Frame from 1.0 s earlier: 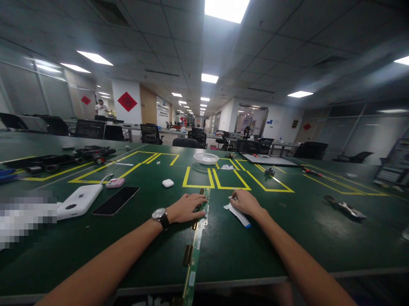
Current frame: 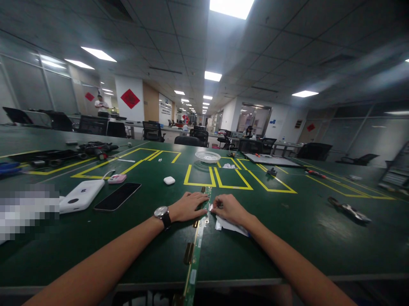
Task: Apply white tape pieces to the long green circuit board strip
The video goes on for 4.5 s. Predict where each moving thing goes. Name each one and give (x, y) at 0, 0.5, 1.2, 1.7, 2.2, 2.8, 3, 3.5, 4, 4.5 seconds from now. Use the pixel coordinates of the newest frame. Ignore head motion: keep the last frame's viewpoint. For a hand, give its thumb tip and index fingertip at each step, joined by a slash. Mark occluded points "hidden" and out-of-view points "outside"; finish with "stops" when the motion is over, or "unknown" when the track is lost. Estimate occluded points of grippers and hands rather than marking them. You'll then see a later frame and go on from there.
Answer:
long green circuit board strip: (197, 242) (197, 237) (215, 195) (226, 189) (227, 190) (229, 189) (229, 189) (213, 195) (195, 239) (196, 240)
white ribbon cable with blue end: (231, 226) (229, 223) (241, 211) (241, 211) (241, 211) (237, 213) (240, 218) (240, 219) (243, 221) (234, 228)
left hand: (208, 211)/(212, 200) (208, 212)/(214, 200) (195, 182)/(199, 180) (201, 195)/(204, 190) (203, 197)/(205, 193) (203, 196)/(206, 191) (203, 197)/(206, 192) (202, 193)/(205, 188) (208, 213)/(213, 202) (208, 216)/(213, 200)
right hand: (212, 210)/(214, 211) (213, 210)/(215, 211) (235, 193)/(232, 192) (240, 193)/(240, 189) (240, 192)/(239, 189) (231, 206)/(225, 202) (231, 202)/(226, 204) (224, 195)/(221, 193) (227, 212)/(223, 202) (216, 213)/(216, 209)

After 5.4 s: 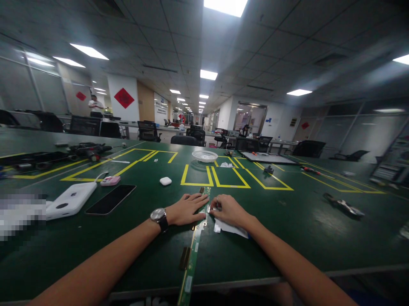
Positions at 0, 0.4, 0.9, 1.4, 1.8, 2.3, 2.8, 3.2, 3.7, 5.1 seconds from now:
long green circuit board strip: (195, 241) (194, 242) (196, 233) (227, 188) (226, 189) (228, 190) (228, 190) (226, 190) (220, 190) (187, 242)
white ribbon cable with blue end: (230, 228) (231, 226) (244, 209) (244, 209) (244, 209) (244, 209) (221, 216) (224, 218) (224, 218) (222, 223)
left hand: (207, 216)/(212, 200) (207, 216)/(215, 202) (201, 193)/(206, 181) (201, 201)/(210, 190) (204, 210)/(212, 197) (203, 211)/(210, 202) (200, 199)/(204, 192) (200, 202)/(206, 197) (199, 199)/(203, 196) (201, 210)/(206, 199)
right hand: (212, 212)/(212, 210) (212, 212)/(214, 212) (211, 210)/(202, 209) (243, 190)/(244, 196) (243, 194)/(244, 189) (246, 191)/(247, 190) (216, 211)/(210, 210) (227, 193)/(223, 193) (233, 192)/(232, 190) (209, 208)/(209, 204)

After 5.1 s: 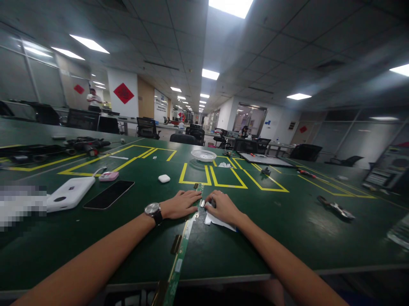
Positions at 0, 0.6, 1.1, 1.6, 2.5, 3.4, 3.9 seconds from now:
long green circuit board strip: (184, 238) (184, 238) (180, 237) (185, 228) (250, 184) stops
white ribbon cable with blue end: (219, 221) (218, 221) (219, 220) (223, 222) (259, 199) (212, 217) (220, 221)
left hand: (198, 208)/(204, 198) (200, 210)/(205, 198) (200, 212)/(207, 199) (190, 184)/(193, 176) (197, 194)/(201, 185) (196, 199)/(200, 187) (196, 203)/(202, 195)
right hand: (206, 206)/(206, 203) (205, 206)/(205, 204) (204, 206)/(202, 204) (200, 209)/(189, 204) (260, 181)/(257, 184) (212, 210)/(203, 214) (214, 211)/(208, 214)

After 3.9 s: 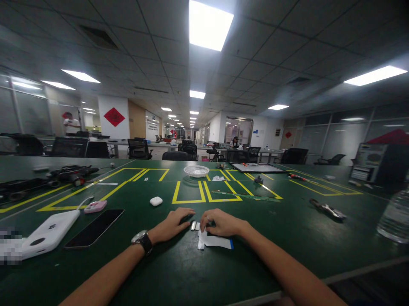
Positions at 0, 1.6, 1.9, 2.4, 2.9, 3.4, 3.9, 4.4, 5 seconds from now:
long green circuit board strip: (243, 195) (206, 203) (171, 241) (170, 248) (178, 258) (178, 258) (174, 260) (169, 259) (172, 244)
white ribbon cable with blue end: (214, 241) (227, 235) (227, 235) (227, 235) (214, 239) (212, 240) (214, 238) (215, 235) (217, 233)
left hand: (189, 223)/(195, 214) (190, 211)/(194, 205) (189, 216)/(194, 209) (187, 227)/(194, 217) (193, 229)/(198, 216) (193, 229)/(198, 217) (192, 230)/(198, 217) (192, 232)/(201, 218) (180, 201)/(184, 193)
right hand: (209, 230)/(203, 234) (217, 202)/(217, 198) (191, 238)/(181, 228) (211, 230)/(203, 223) (200, 223)/(200, 222) (199, 221)/(200, 221) (199, 221)/(200, 221) (197, 222)/(198, 223) (199, 220)/(189, 215)

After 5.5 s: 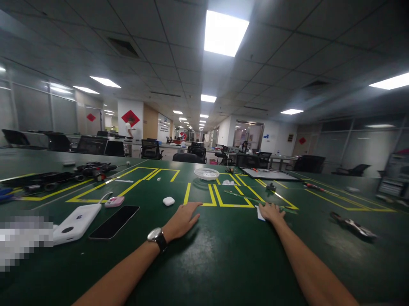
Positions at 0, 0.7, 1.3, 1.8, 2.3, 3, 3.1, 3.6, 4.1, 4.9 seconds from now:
long green circuit board strip: (259, 201) (254, 200) (254, 200) (254, 200) (233, 211) (187, 235) (187, 236) (180, 249) (185, 255) (193, 260)
white ribbon cable with blue end: (261, 214) (261, 217) (261, 218) (239, 235) (240, 236) (240, 236) (240, 236) (240, 237) (234, 241) (227, 245)
left hand: (199, 215)/(203, 205) (200, 223)/(207, 208) (201, 224)/(208, 210) (201, 225)/(209, 211) (203, 227)/(210, 214) (200, 218)/(206, 212) (198, 222)/(205, 217) (203, 225)/(206, 219) (204, 230)/(208, 221) (209, 230)/(210, 222)
right hand: (262, 204)/(267, 205) (258, 206)/(262, 205) (258, 209)/(259, 209) (226, 220)/(225, 224) unknown

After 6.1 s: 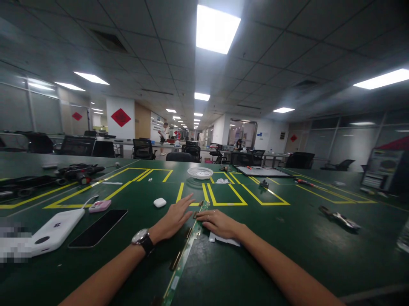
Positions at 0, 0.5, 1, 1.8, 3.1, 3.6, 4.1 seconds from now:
long green circuit board strip: (187, 247) (244, 201) (244, 199) (244, 199) (192, 230) (186, 248) (192, 261)
white ribbon cable with blue end: (224, 240) (254, 216) (257, 216) (238, 220) (254, 221) (240, 230) (232, 238)
left hand: (191, 212)/(196, 201) (193, 219)/(197, 209) (195, 220)/(199, 211) (197, 225)/(202, 216) (194, 216)/(199, 209) (200, 230)/(207, 225) (205, 229)/(209, 220)
right hand: (205, 223)/(196, 219) (252, 201)/(253, 205) (258, 200)/(256, 202) (245, 222)/(236, 224) (212, 219)/(206, 214) (234, 224)/(222, 223) (217, 223)/(215, 216)

